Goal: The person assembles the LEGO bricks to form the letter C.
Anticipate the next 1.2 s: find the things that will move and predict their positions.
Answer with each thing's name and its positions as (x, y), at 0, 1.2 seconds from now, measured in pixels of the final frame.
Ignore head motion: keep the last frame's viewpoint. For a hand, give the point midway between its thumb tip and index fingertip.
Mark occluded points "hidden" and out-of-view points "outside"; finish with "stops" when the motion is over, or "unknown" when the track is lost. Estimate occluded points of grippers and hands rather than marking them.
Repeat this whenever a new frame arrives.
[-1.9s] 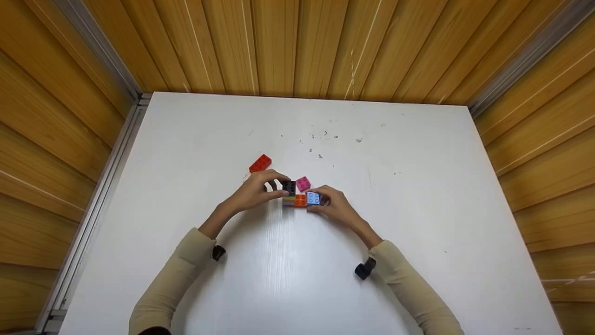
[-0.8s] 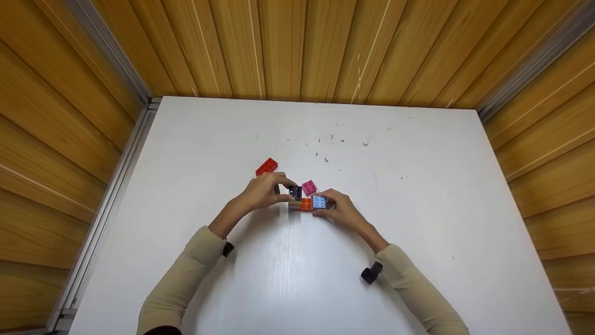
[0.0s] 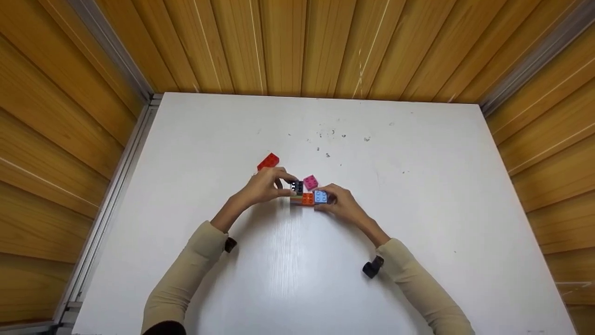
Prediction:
right hand: (320, 203) (329, 194)

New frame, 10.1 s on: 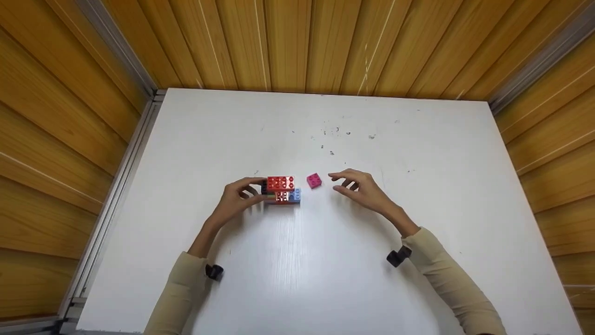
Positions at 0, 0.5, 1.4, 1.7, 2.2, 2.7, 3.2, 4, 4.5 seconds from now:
pink square LEGO brick: (314, 181) (314, 181) (316, 183) (320, 187) (320, 192) (302, 193) (298, 189) stops
left hand: (271, 192) (269, 192) (278, 185) (284, 184) (287, 187) (288, 186) (290, 187) stops
right hand: (336, 186) (325, 180) (319, 186) (324, 189) (323, 196) (306, 197) (302, 195) (298, 192) (300, 191)

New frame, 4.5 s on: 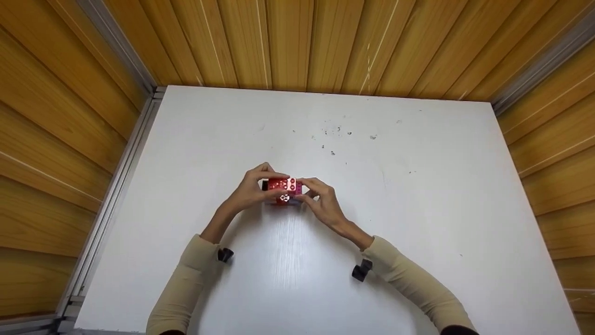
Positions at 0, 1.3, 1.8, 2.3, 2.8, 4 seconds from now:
multicolored LEGO assembly: (281, 195) (281, 194) (285, 196) (290, 195) (293, 194) (301, 194)
long red LEGO brick: (282, 184) (282, 185) (288, 180) (295, 174) (298, 171) (306, 175)
pink square LEGO brick: (298, 188) (299, 188) (303, 184) (308, 181) (310, 181) (317, 184)
light blue square LEGO brick: (295, 200) (295, 201) (300, 204) (306, 202) (309, 200) (316, 203)
right hand: (300, 191) (301, 191) (306, 188) (313, 184) (313, 191) (320, 200)

